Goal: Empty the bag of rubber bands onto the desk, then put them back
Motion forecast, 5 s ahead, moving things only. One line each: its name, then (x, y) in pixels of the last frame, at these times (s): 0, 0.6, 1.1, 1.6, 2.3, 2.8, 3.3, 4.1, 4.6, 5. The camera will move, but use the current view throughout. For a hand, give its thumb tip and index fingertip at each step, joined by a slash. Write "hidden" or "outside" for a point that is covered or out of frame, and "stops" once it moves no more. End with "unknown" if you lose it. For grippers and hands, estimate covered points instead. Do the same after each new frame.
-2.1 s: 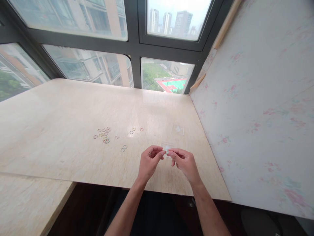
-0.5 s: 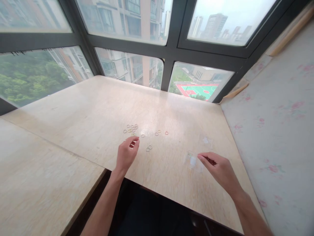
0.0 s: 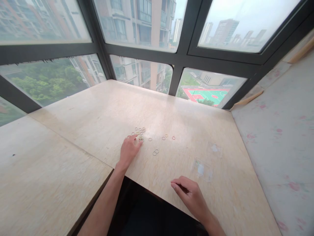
green rubber band: (141, 138) (141, 138) (141, 139) (142, 139) (142, 138) (147, 138) (192, 156) (197, 164) stops
left hand: (142, 141)/(138, 136) (139, 140)/(142, 137) (139, 138)/(141, 139) (142, 141)/(143, 142) (140, 140)/(142, 141) (148, 137)/(147, 140) (189, 154)/(191, 157) (183, 153)/(186, 154) (144, 147)/(146, 146) (131, 140)/(131, 133)
right hand: (174, 184)/(171, 188) (172, 172)/(170, 174) (172, 172)/(170, 174) (172, 171)/(170, 174) (172, 172)/(170, 174) (172, 172)/(170, 174) (174, 173)/(172, 177) (173, 173)/(170, 175) (167, 167)/(166, 170) (157, 148)/(157, 145)

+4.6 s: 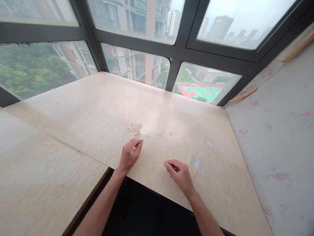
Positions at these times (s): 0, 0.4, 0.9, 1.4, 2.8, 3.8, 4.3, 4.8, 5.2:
pile of colored rubber bands: (136, 129) (136, 129) (139, 129) (142, 139) (137, 136) (131, 137) stops
left hand: (141, 143)/(143, 142) (127, 136)/(127, 130) (143, 135)/(145, 130) (140, 146)/(135, 135) (143, 143)/(144, 137) (153, 147)/(156, 146) (151, 141)/(150, 136) (149, 140)/(150, 139) (148, 140)/(149, 139)
right hand: (165, 164)/(163, 166) (155, 144)/(154, 141) (158, 140)/(160, 132) (154, 132)/(151, 125) (148, 134)/(151, 126) (157, 135)/(160, 138) (150, 140)/(149, 142) (154, 134)/(152, 133) (153, 131)/(156, 135)

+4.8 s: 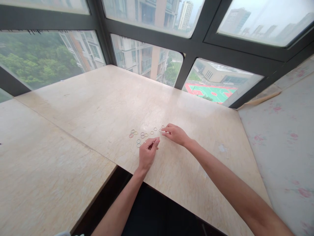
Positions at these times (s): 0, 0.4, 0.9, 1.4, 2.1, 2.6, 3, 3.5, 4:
left hand: (159, 140)/(160, 139) (158, 140)/(159, 139) (154, 137)/(156, 137) (155, 142)/(157, 142) (157, 144)/(157, 140) (156, 143)/(156, 140) (154, 143)/(155, 140) (153, 144)/(154, 140) (156, 145)/(155, 140)
right hand: (163, 134)/(161, 132) (161, 131)/(164, 134) (162, 129)/(162, 131) (158, 142)/(155, 144) (161, 131)/(160, 132) (165, 133)/(166, 135) (163, 136)/(164, 137) (162, 137)/(161, 138) (164, 127)/(165, 129)

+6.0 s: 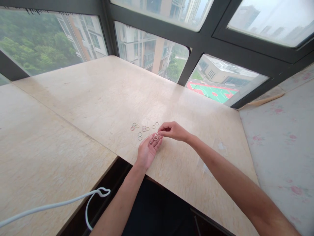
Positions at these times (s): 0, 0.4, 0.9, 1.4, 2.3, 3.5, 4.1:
small bunch of dark red rubber bands: (156, 138) (157, 136) (156, 138) (157, 138) (160, 140) hidden (219, 161)
left hand: (153, 136)/(155, 134) (156, 138)/(156, 134) (155, 138)/(155, 134) (156, 138)/(156, 135) (161, 139)/(160, 136) (208, 165)/(216, 168) (227, 163)/(225, 162)
right hand: (158, 133)/(159, 134) (159, 125)/(158, 125) (160, 124)/(161, 127) (164, 132)/(164, 133) (170, 141)/(167, 139) (215, 196)/(209, 193) (218, 196)/(211, 193)

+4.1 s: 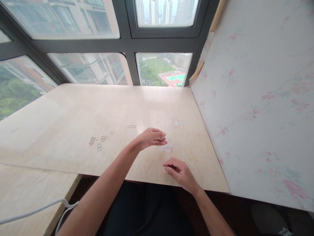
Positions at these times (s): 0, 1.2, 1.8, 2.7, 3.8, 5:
small bunch of dark red rubber bands: (161, 138) (156, 140) (156, 148) (158, 146) (170, 140) (168, 142)
left hand: (166, 137)/(166, 137) (157, 139)/(157, 136) (151, 141)/(156, 142) (154, 144)/(156, 140) (150, 146)/(151, 143) (114, 152)/(119, 147)
right hand: (166, 167)/(163, 167) (160, 147)/(157, 148) (160, 146)/(156, 144) (158, 146)/(158, 146) (171, 139)/(169, 140) (171, 152)/(170, 150)

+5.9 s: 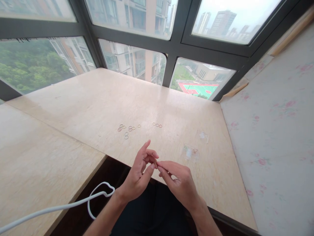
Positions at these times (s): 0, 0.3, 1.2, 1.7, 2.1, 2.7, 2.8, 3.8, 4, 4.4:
left hand: (153, 165)/(149, 142) (153, 167)/(142, 146) (156, 173)/(157, 148) (156, 169)/(152, 150) (156, 171)/(154, 155) (148, 163)/(148, 149) (146, 160)/(144, 147) (111, 134)/(108, 128) (117, 132)/(115, 125) (119, 130)/(117, 124)
right hand: (161, 169)/(154, 166) (161, 166)/(154, 166) (165, 163)/(165, 170) (168, 160)/(167, 162) (170, 162)/(165, 161) (169, 156)/(167, 162) (168, 156)/(166, 161) (162, 164)/(162, 165) stops

